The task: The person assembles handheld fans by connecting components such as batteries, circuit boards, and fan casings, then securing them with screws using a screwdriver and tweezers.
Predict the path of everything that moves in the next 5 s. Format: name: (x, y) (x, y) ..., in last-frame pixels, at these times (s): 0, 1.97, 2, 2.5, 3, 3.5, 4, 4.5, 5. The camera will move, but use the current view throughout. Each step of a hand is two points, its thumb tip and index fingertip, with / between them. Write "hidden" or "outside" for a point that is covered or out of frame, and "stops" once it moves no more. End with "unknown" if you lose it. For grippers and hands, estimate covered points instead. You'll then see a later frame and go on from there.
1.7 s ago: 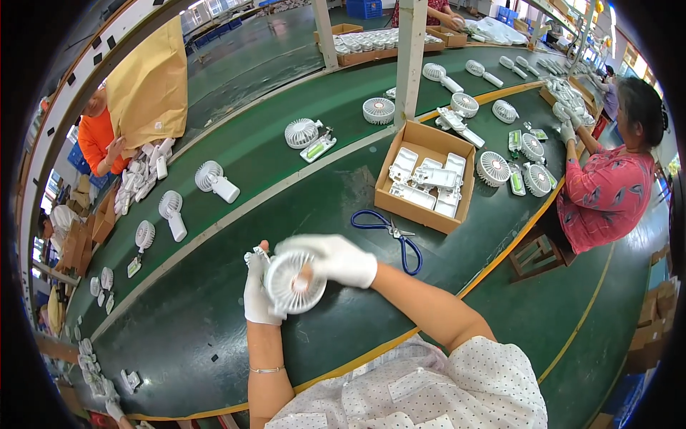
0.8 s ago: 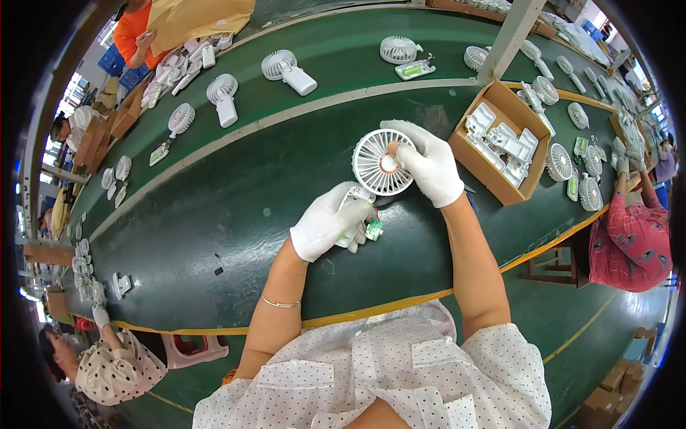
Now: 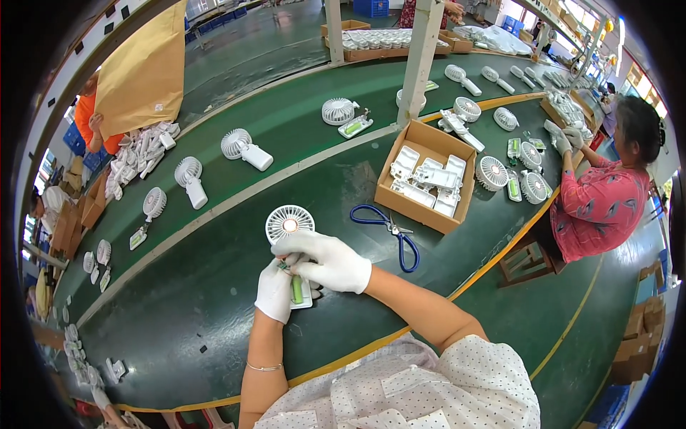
white handheld fan with green battery: (293, 247) (284, 247) (283, 247) (283, 250) (284, 252) (276, 252) (263, 246) (272, 248) (289, 249)
left hand: (289, 257)/(301, 256) (275, 249)/(299, 253) (274, 250)/(298, 254) (276, 256)/(296, 255) (267, 253)/(283, 246) (276, 253)/(293, 258) (266, 248)/(281, 244) (271, 249)/(286, 247) (296, 259)/(307, 255)
right hand: (298, 268)/(278, 253) (300, 254)/(289, 247) (299, 255)/(288, 248) (296, 261)/(280, 255) (297, 275)/(283, 270) (299, 274)/(290, 275) (295, 269)/(288, 262) (298, 268)/(290, 263) (313, 224)/(309, 210)

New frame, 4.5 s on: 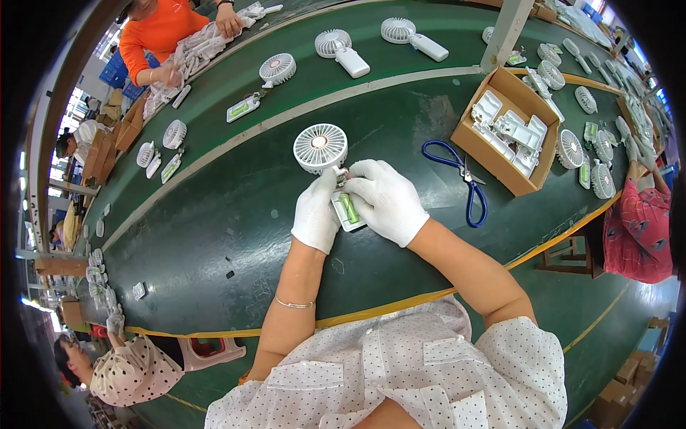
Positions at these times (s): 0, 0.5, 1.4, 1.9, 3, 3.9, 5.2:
white handheld fan with green battery: (330, 169) (350, 173) (345, 170) (351, 162) (352, 168) (356, 176) (345, 169)
white plastic handle cover: hidden hidden hidden (531, 130) (441, 183) stops
left hand: (328, 170)/(346, 170) (357, 185)/(368, 183) (345, 178)/(359, 180) (355, 180)/(364, 166) (353, 169)/(366, 174) (360, 194)/(367, 187) (350, 188)/(362, 176)
right hand: (357, 196)/(349, 188) (384, 150)/(381, 134) (377, 157)/(378, 131) (529, 138)/(525, 118) (378, 177)/(367, 169) (380, 190)/(362, 189) (376, 193)/(361, 185)

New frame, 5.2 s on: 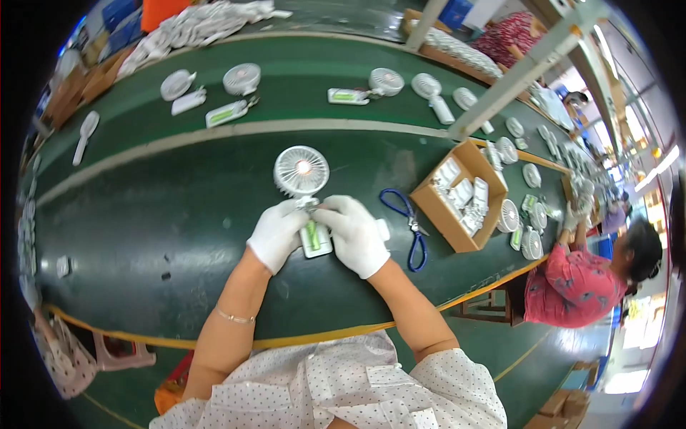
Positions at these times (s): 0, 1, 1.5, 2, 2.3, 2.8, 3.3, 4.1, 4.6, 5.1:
white handheld fan with green battery: (305, 195) (246, 171) (284, 184) (296, 186) (302, 187) (310, 195) (321, 195) (259, 182) (227, 107) (239, 90)
white plastic handle cover: (383, 230) (353, 225) (329, 210) (294, 219) (297, 221) (313, 227) (319, 227) (277, 219) (224, 133) (238, 108)
white handheld fan with loose handle: (182, 92) (182, 92) (182, 92) (182, 92) (182, 92) (182, 92) (182, 92) (182, 92) (182, 92) (297, 69)
left hand: (306, 215)/(318, 205) (271, 187)/(278, 176) (308, 209)/(310, 191) (293, 198)/(299, 182) (297, 209)/(301, 185) (309, 210)/(315, 190) (310, 224)/(319, 195) (281, 177)/(284, 189) (228, 108)/(221, 123) (309, 99)/(310, 91)
right hand: (329, 225)/(318, 215) (365, 240)/(355, 212) (329, 228)/(329, 192) (307, 237)/(305, 205) (301, 245)/(303, 231) (298, 251)/(300, 254) (308, 250)/(293, 245) (301, 260)/(291, 257) (296, 287)/(285, 272) (298, 321)/(286, 302)

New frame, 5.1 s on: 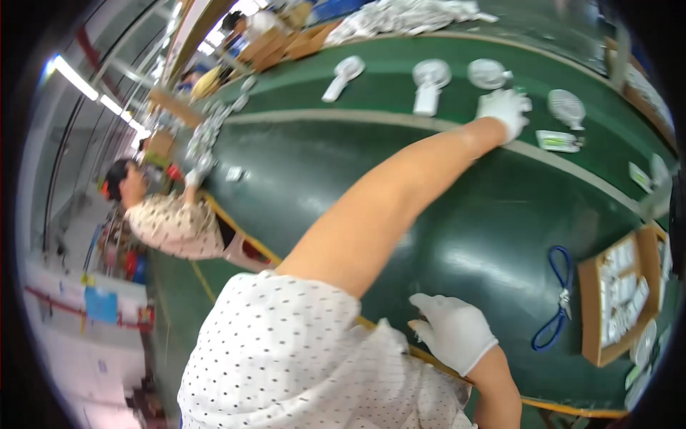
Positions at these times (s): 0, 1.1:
white handheld fan with loose handle: (492, 83) (456, 230)
left hand: (516, 116)/(518, 109) (468, 249)/(473, 243)
right hand: (414, 325)/(417, 304) (498, 235)/(467, 233)

